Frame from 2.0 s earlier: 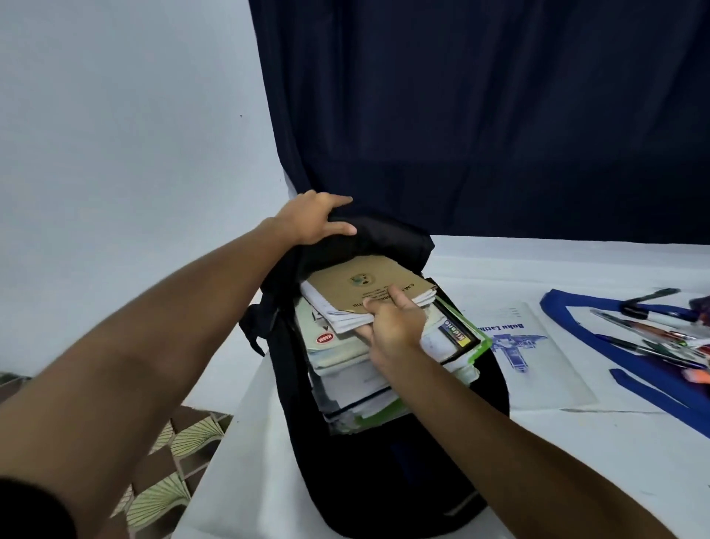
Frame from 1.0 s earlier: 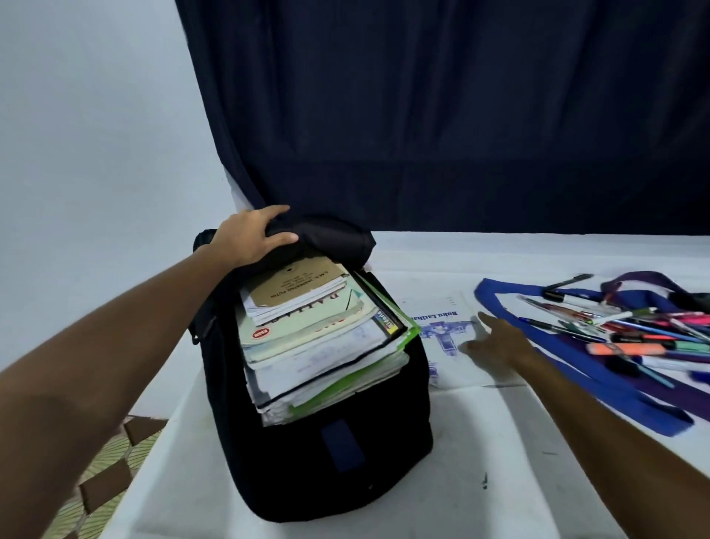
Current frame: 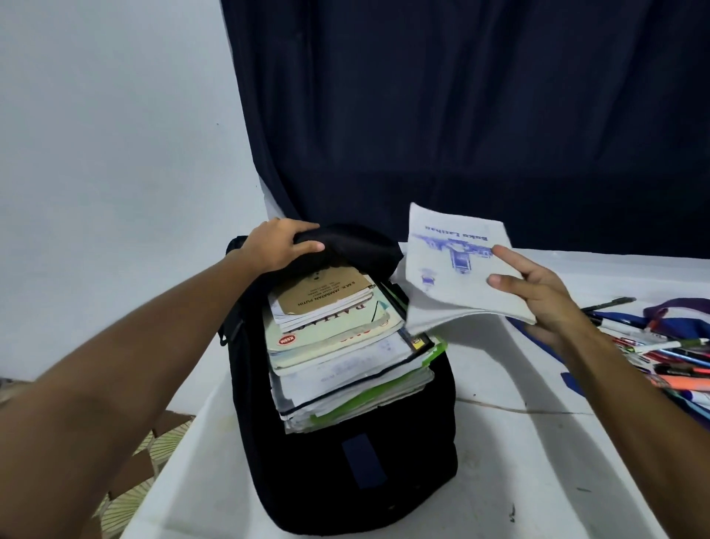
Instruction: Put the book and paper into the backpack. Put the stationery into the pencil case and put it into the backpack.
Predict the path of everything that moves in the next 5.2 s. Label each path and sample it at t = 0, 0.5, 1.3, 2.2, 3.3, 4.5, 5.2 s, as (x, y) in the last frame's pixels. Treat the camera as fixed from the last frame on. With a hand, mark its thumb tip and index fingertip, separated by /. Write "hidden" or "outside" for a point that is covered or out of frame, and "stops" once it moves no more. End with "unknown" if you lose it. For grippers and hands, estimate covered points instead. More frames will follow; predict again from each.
black backpack: (344, 406) (358, 405) (357, 408) (355, 380) (346, 358) (397, 320) (375, 319)
white exercise book with blue print: (460, 267) (348, 327) (317, 297) (321, 295) hidden hidden hidden
left hand: (322, 245)/(315, 226) (313, 230)/(314, 218) (320, 227)/(318, 210) (213, 231)/(226, 250) (288, 347)/(256, 325) (362, 377)/(368, 312) (660, 400)/(647, 367)
right hand: (485, 283)/(487, 247) (386, 328)/(366, 295) (315, 341)/(312, 304) (395, 201)/(386, 232) (407, 360)/(411, 329) (421, 386)/(427, 316) outside

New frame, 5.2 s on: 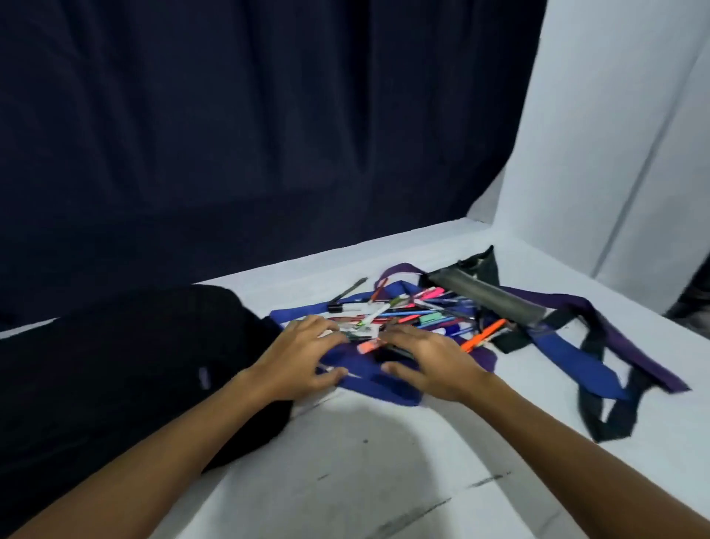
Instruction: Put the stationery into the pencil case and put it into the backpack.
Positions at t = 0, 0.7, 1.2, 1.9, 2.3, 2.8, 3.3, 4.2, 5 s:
gray mesh pencil case: (488, 296) (504, 283) (432, 310) (372, 490) (353, 427) stops
bunch of orange highlighters and pens: (372, 346) (372, 346) (372, 346) (372, 346) (372, 346) (389, 322) (473, 337) (442, 295) (483, 263)
left hand: (347, 369)/(345, 342) (492, 294)/(466, 269) (409, 328)/(389, 299) (355, 463)/(346, 447) (401, 341)/(406, 328) (382, 329)/(382, 324) (477, 354)/(461, 348) (436, 319)/(439, 311) (417, 285)/(443, 290)
right hand: (383, 362)/(380, 331) (514, 292)/(505, 285) (443, 310)/(426, 290) (427, 444)/(396, 443) (491, 335)/(476, 334) (481, 324)/(467, 323) (502, 276)/(497, 274) (474, 266)/(474, 272) (454, 246)/(449, 242)

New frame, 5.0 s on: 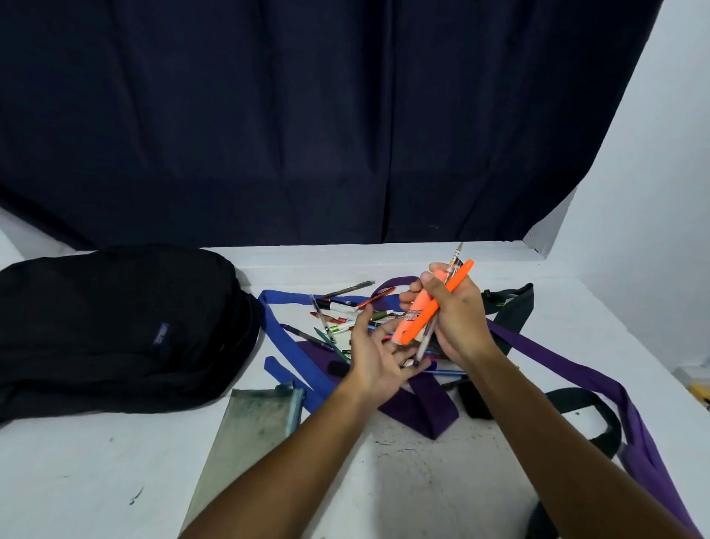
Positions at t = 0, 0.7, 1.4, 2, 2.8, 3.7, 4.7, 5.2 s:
gray mesh pencil case: (244, 445) (250, 511) (258, 467) (265, 461) (292, 469) stops
bunch of orange highlighters and pens: (427, 306) (340, 359) (305, 447) (237, 452) (279, 432) stops
bunch of blue-capped white marker and pens: (402, 365) (402, 365) (402, 365) (402, 365) (402, 365) (393, 337) (395, 332) (409, 332)
left hand: (377, 307)/(413, 320) (297, 407)/(283, 418) (250, 425)/(260, 432) (232, 404)/(240, 415) (352, 382)/(354, 382) (380, 351)/(384, 343) (394, 344)/(393, 347) (412, 353)/(417, 359)
right hand: (423, 275)/(423, 269) (330, 328)/(327, 329) (305, 423)/(286, 415) (264, 393)/(250, 406) (446, 351)/(434, 359) (440, 329)/(445, 327) (493, 327)/(496, 318) (411, 301)/(407, 320)

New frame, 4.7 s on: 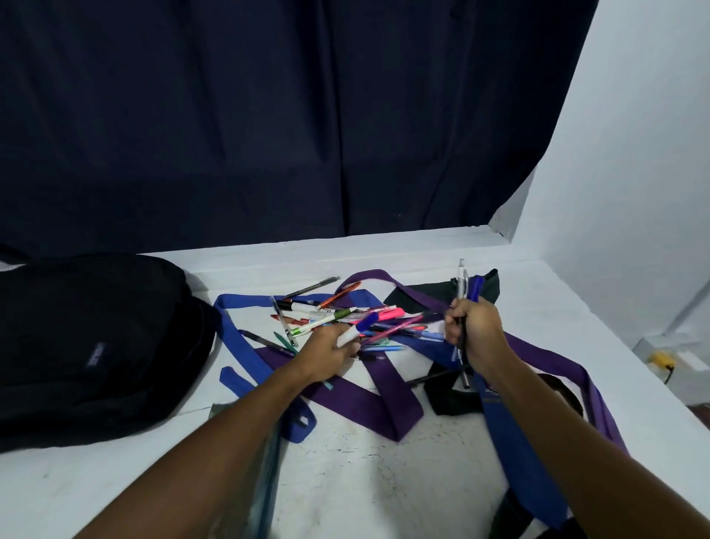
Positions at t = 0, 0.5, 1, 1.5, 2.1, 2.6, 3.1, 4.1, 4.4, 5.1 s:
gray mesh pencil case: (250, 483) (250, 483) (250, 483) (250, 483) (222, 529) (224, 499) (229, 505) (229, 483) stops
bunch of orange highlighters and pens: (159, 492) (159, 492) (159, 492) (159, 492) outside outside outside (194, 506) stops
bunch of blue-capped white marker and pens: (357, 330) (367, 332) (388, 310) (362, 315) (309, 438) (273, 469) (233, 501) (224, 490) stops
bunch of green pencil, green highlighter and dark pens: (363, 344) (363, 344) (363, 344) (363, 344) (363, 344) (363, 344) (363, 344) (363, 344) (363, 344) (340, 340)
left hand: (356, 344)/(355, 346) (370, 353)/(375, 360) (350, 315)/(370, 330) (311, 309)/(337, 319) (256, 463)/(249, 474) (208, 427)/(223, 430) (205, 419)/(216, 422) (259, 355)/(273, 345) (262, 349)/(269, 339) (302, 383)/(301, 368)
right hand: (455, 319)/(457, 309) (365, 300)/(363, 319) (374, 286)/(372, 289) (340, 309)/(337, 302) (291, 446)/(276, 446) (249, 478)/(243, 492) (235, 462)/(211, 473) (313, 357)/(312, 358) (301, 356)/(311, 348) (352, 355)/(353, 350)

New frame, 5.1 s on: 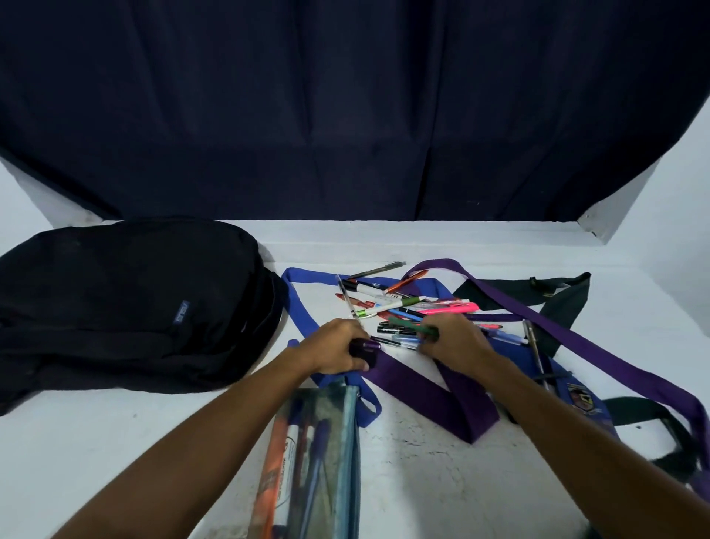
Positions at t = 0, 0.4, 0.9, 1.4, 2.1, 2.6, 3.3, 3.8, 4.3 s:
bunch of green pencil, green highlighter and dark pens: (410, 329) (399, 338) (406, 326) (418, 303) (433, 297) (388, 301) (383, 314) (412, 309) (418, 296)
left hand: (367, 367)/(366, 351) (346, 328)/(354, 324) (352, 326)/(354, 321) (353, 315)/(360, 300) (355, 252)/(352, 263) (364, 246)/(362, 270) (361, 251)/(400, 299) (360, 280)/(385, 302) (368, 294)/(394, 307)
right hand: (422, 345)/(422, 341) (410, 346)/(412, 334) (415, 329)/(410, 317) (422, 308)/(426, 307) (403, 285)/(406, 302) (364, 301)/(355, 305) (362, 296)/(364, 314) (403, 277)/(387, 289) (377, 285)/(377, 285)

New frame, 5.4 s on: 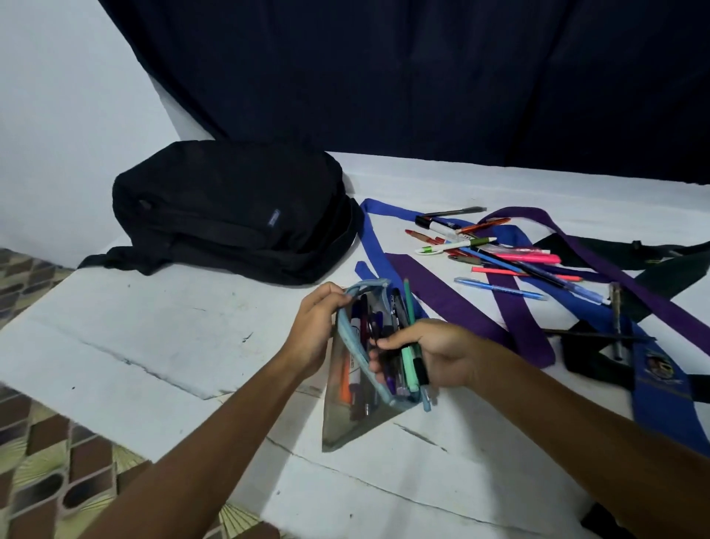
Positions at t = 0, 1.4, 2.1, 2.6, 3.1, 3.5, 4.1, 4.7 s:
gray mesh pencil case: (364, 367) (357, 357) (352, 355) (357, 365) (386, 349) stops
bunch of orange highlighters and pens: (345, 380) (333, 377) (335, 374) (327, 383) hidden hidden hidden hidden
bunch of blue-capped white marker and pens: (357, 356) (349, 363) (346, 363) (339, 367) hidden hidden hidden hidden
bunch of green pencil, green highlighter and dark pens: (405, 347) (382, 336) (378, 350) (378, 371) (384, 372) stops
light blue ballpoint pens: (501, 289) (501, 289) (501, 289) (501, 289) (501, 289) (533, 274) (544, 263) (543, 189)
black and clear pens: (617, 322) (617, 322) (617, 322) (617, 322) (617, 322) (597, 312) (614, 324) (620, 274)
left hand: (347, 297)/(345, 307) (342, 283)/(341, 292) (351, 285)/(349, 292) (375, 327)/(356, 324) (494, 281)/(499, 276) (490, 280)/(492, 281) (508, 264)/(511, 260) (513, 220)/(516, 227)
right hand: (375, 349)/(370, 355) (358, 318)/(371, 340) (358, 316)/(356, 311) (444, 308)/(429, 311) (590, 336)/(577, 328) (599, 319)/(595, 316) (613, 309)/(633, 314) (608, 264)/(608, 258)

